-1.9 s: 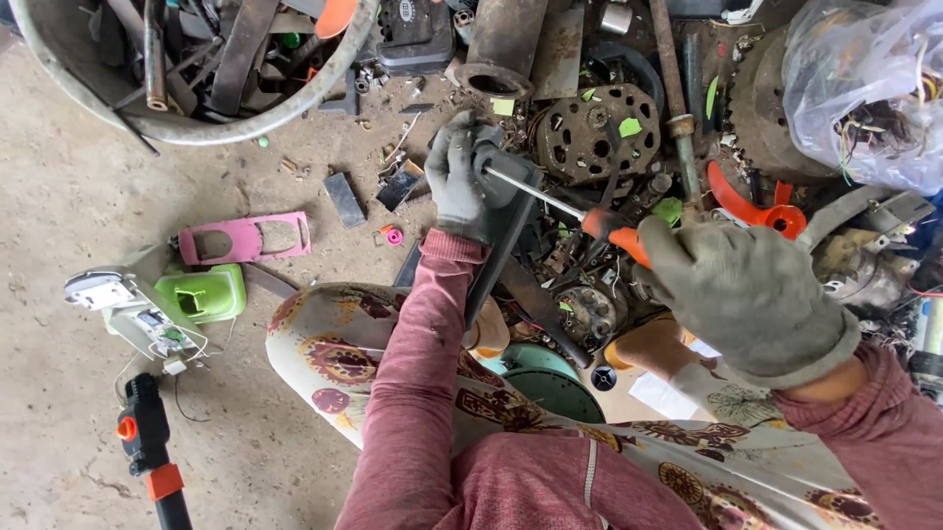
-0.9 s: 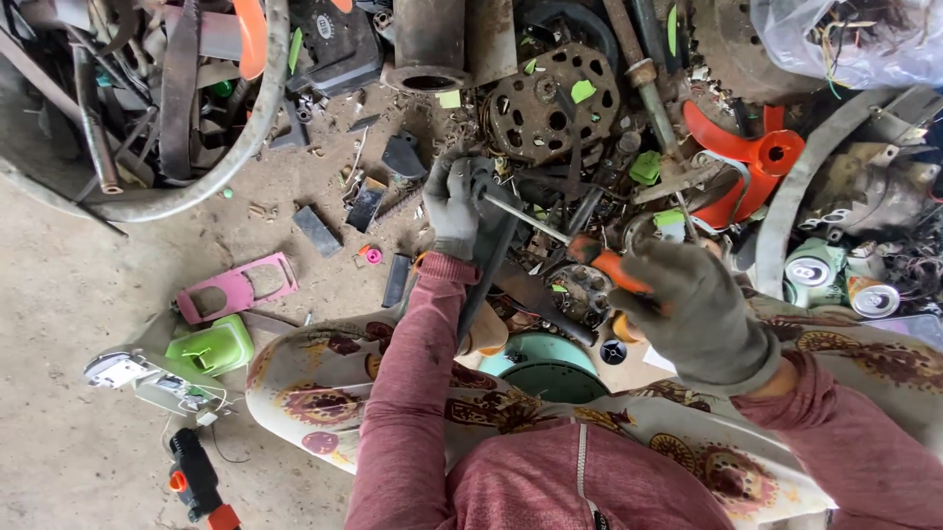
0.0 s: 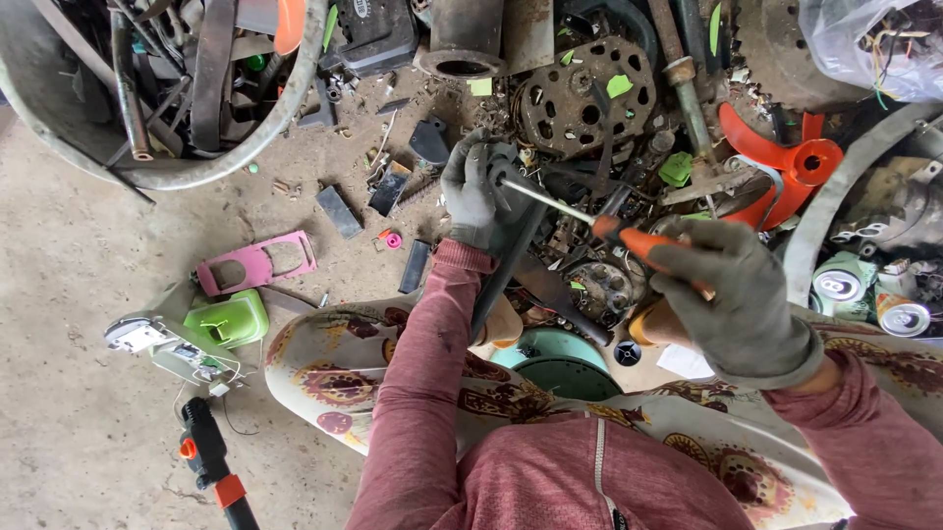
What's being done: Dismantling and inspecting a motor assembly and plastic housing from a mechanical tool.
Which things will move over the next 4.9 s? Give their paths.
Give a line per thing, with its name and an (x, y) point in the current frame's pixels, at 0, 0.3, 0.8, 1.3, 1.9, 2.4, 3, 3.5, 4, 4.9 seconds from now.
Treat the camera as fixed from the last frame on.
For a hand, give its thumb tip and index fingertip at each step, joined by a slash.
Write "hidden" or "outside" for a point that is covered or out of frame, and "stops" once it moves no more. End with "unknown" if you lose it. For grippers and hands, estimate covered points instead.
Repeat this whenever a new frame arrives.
orange-handled screwdriver: (607, 228) (608, 229) (616, 223) (614, 224) (632, 208) (650, 226) (642, 246) (638, 241) (686, 219) (722, 255)
dark grey plastic housing: (510, 228) (510, 230) (512, 228) (517, 227) (521, 228) (521, 244) (511, 252) (510, 251) (541, 229) (566, 235)
left hand: (476, 148)/(482, 134) (477, 149)/(485, 134) (478, 143)/(483, 126) (482, 145)/(490, 130) (467, 151)/(487, 130) (496, 169)/(499, 154) (525, 187)/(531, 171) (526, 187)/(530, 172) (559, 191)/(534, 135) (554, 199)/(532, 132)
right hand: (649, 295)/(654, 278) (654, 269)/(666, 233) (666, 275)/(669, 250) (647, 287)/(657, 261) (682, 245)/(702, 209) (692, 265)/(707, 238) (690, 269)/(685, 246) (666, 285)/(666, 251) (776, 235)/(745, 221) (826, 316)/(853, 281)

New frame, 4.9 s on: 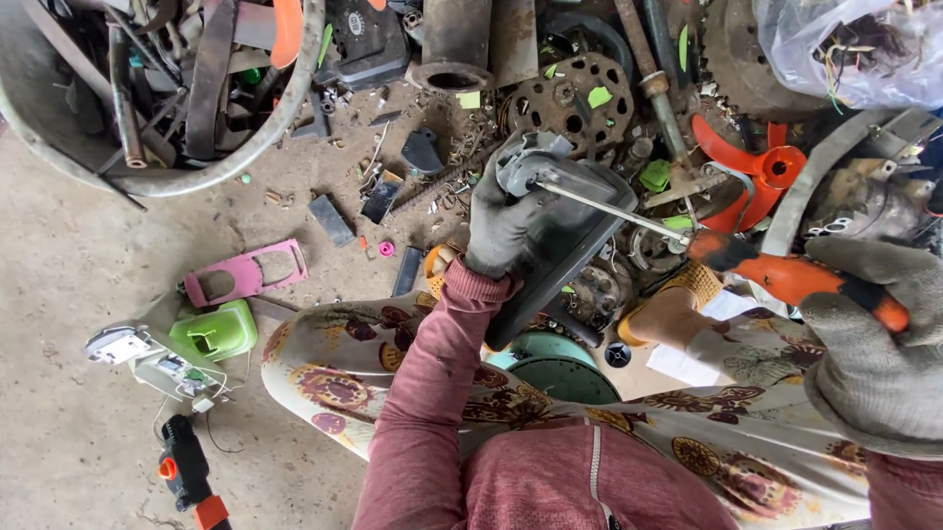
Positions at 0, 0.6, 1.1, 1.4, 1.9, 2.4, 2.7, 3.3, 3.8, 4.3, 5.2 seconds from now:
orange-handled screwdriver: (710, 249) (696, 244) (683, 222) (645, 235) (637, 227) (615, 230) (607, 221) (605, 229) (600, 224) (604, 220) (596, 217)
dark grey plastic housing: (560, 233) (554, 226) (536, 201) (522, 194) (515, 178) (504, 173) (497, 171) (505, 167) (498, 162) (495, 157) (489, 159)
left hand: (548, 198)/(526, 134) (554, 193)/(522, 128) (534, 178)/(489, 123) (518, 173)/(487, 135) (511, 168)/(479, 138) (497, 163)/(466, 139) (486, 164)/(450, 125) (484, 162)/(455, 126) (484, 156)/(447, 124) (487, 158)/(453, 132) (476, 154)/(445, 130)
right hand: (810, 303)/(833, 270) (782, 293)/(808, 262) (743, 272)/(784, 226) (724, 275)/(743, 244) (704, 274)/(723, 242) (633, 311)/(681, 255) (656, 323)/(669, 254) (645, 275)/(663, 228) (652, 283)/(649, 242) (650, 297)/(664, 232) (645, 306)/(655, 235)

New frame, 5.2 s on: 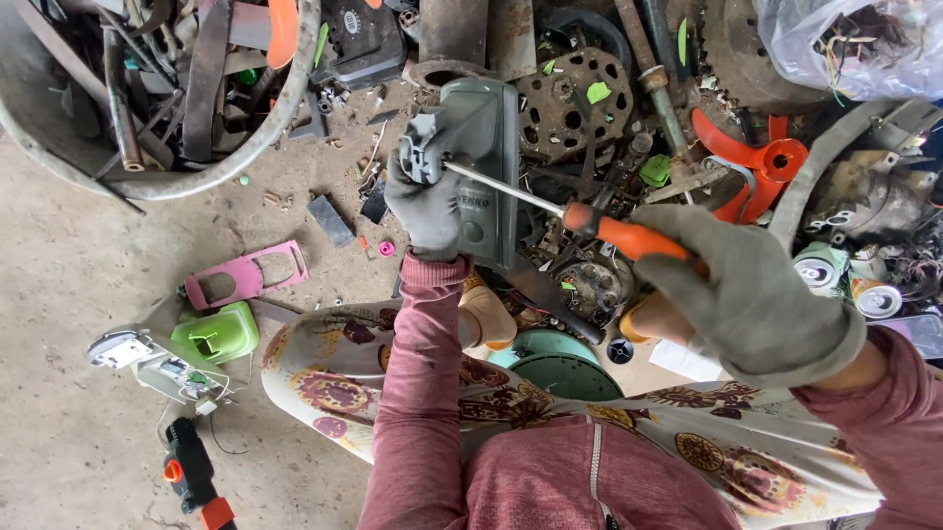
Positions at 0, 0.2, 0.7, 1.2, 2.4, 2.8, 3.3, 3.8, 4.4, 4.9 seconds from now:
orange-handled screwdriver: (581, 218) (576, 224) (573, 230) (573, 224) (588, 236) (626, 257) (619, 265) (619, 267) (613, 275) (609, 280)
dark grey plastic housing: (474, 165) (476, 171) (469, 165) (462, 163) (471, 155) (464, 150) (503, 161) (487, 148) (505, 160) (500, 164)
left hand: (461, 161)/(430, 138) (463, 165)/(430, 139) (463, 167)/(428, 139) (458, 168)/(423, 145) (470, 165)/(438, 147) (512, 173)/(481, 139) (504, 190)/(475, 162) (505, 180)/(459, 134) stops
right hand: (633, 305)/(639, 233) (624, 299)/(622, 256) (627, 302)/(633, 269) (625, 279)/(640, 241) (622, 316)/(628, 287) (660, 288)/(673, 243) (645, 317)/(658, 265) (637, 302)/(647, 267) (631, 314)/(644, 276) (624, 325)/(645, 278)

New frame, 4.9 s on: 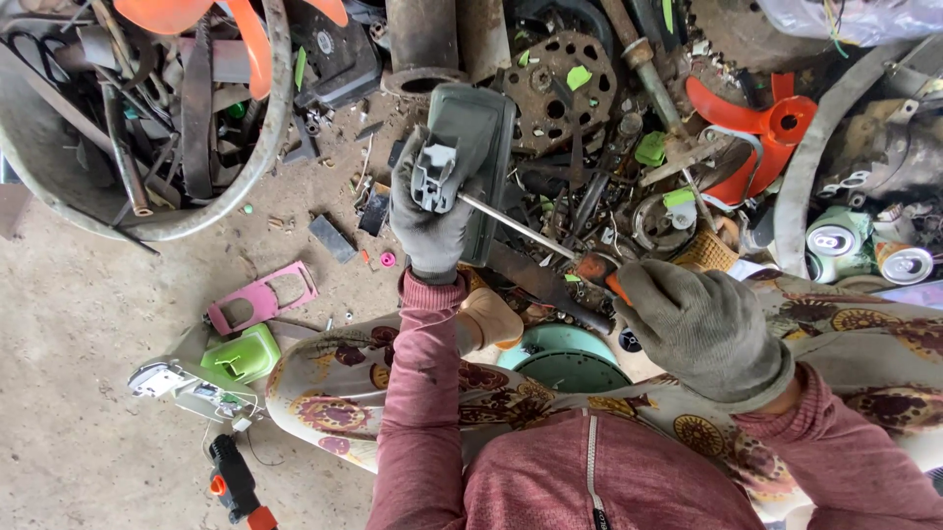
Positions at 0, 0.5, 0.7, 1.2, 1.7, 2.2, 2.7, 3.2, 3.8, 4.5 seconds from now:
orange-handled screwdriver: (592, 266) (612, 265) (629, 265) (618, 275) (623, 261) (645, 254) (627, 268) (623, 260) (605, 264) (608, 246)
dark grey plastic housing: (469, 159) (474, 238) (478, 240) (470, 238) (457, 257) (501, 272) (504, 282) (485, 274) stops
left hand: (478, 182)/(416, 135) (478, 198)/(440, 165) (487, 213)/(435, 154) (480, 214)/(427, 153) (478, 198)/(417, 152) (501, 227)/(449, 158) (507, 235)/(454, 166) (495, 236)/(440, 166) (485, 232)/(436, 169) (486, 227)/(425, 167)
right hand: (612, 312)/(629, 261) (688, 298)/(647, 253) (684, 308)/(673, 252) (674, 327)/(656, 264) (669, 295)/(655, 255) (720, 279)/(730, 205) (688, 313)/(700, 282) (701, 300)/(707, 244) (685, 306)/(689, 282) (680, 312)/(690, 268)

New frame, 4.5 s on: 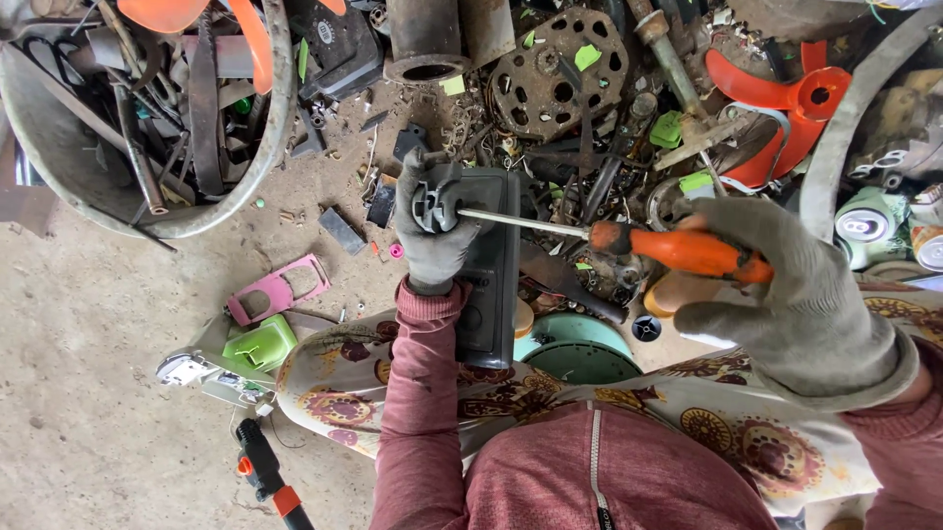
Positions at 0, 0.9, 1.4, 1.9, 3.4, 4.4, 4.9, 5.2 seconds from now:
orange-handled screwdriver: (610, 238) (584, 252) (575, 265) (667, 249) (619, 261) stops
dark grey plastic housing: (483, 262) (552, 337) (536, 305) (528, 269) (537, 304) (531, 313) (530, 305) (529, 301)
left hand: (486, 217)/(422, 154) (571, 233)/(501, 160) (541, 254)/(523, 189) (478, 215)/(470, 179) (481, 258)/(478, 212) (497, 249)/(493, 212) (471, 236)/(481, 206) (474, 227)/(474, 200)
right hand: (684, 308)/(696, 263) (558, 284)/(547, 242) (532, 272)/(525, 240) (652, 162)/(665, 153) (654, 209)/(661, 203) (593, 181)/(604, 179) (547, 174)/(551, 173) (556, 209)/(545, 190)

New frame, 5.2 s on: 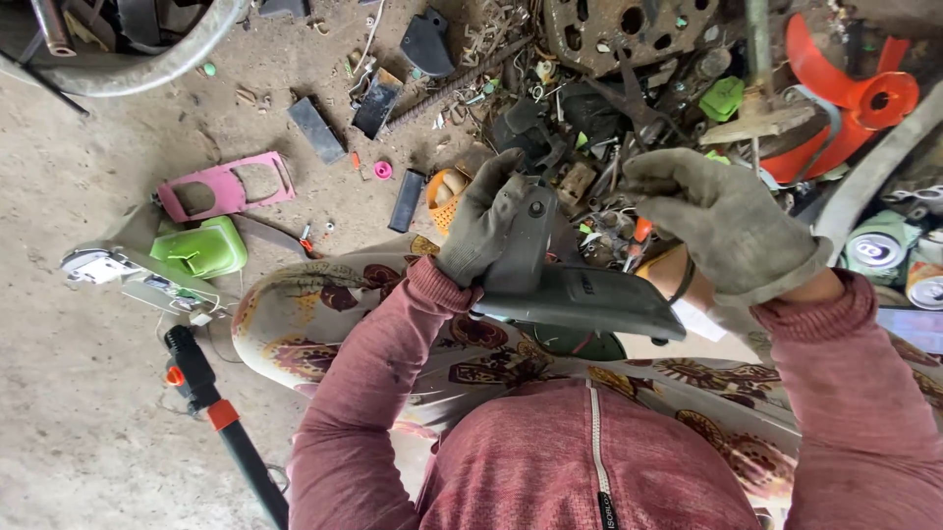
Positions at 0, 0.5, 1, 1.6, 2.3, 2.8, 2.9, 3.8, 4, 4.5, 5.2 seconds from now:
dark grey plastic housing: (560, 287) (544, 304) (550, 173) (596, 90) (592, 94) (587, 97) (585, 100) (571, 120) (573, 115) (571, 129) (563, 130)
thin metal rod with flat head: hidden (624, 166) (679, 102) outside (692, 9) (694, 14) (696, 11) (681, 1) (680, 4) (658, 38) (625, 57)
black metal scissors: hidden hidden hidden (631, 153) (631, 153) (631, 153) (631, 153) (631, 153) (631, 153) (631, 153) (558, 257)
left hand: (516, 191)/(513, 152) (546, 244)/(536, 171) (590, 104)/(591, 60) (613, 81)/outside (614, 60)/(636, 10) (610, 68)/(631, 20) (609, 75)/(630, 27) (611, 58)/(634, 33) (642, 64)/(641, 22) (638, 54)/(642, 39) (632, 53)/(628, 46)
right hand: (641, 203)/(627, 171) (629, 183)/(651, 182) (617, 181)/(638, 149) (763, 1)/outside (687, 14)/(692, 5) (680, 18)/(685, 11) (681, 13)/(686, 7) (664, 22)/(664, 8) (661, 10)/(672, 7) (723, 41)/(732, 33) (634, 113)/(675, 124)

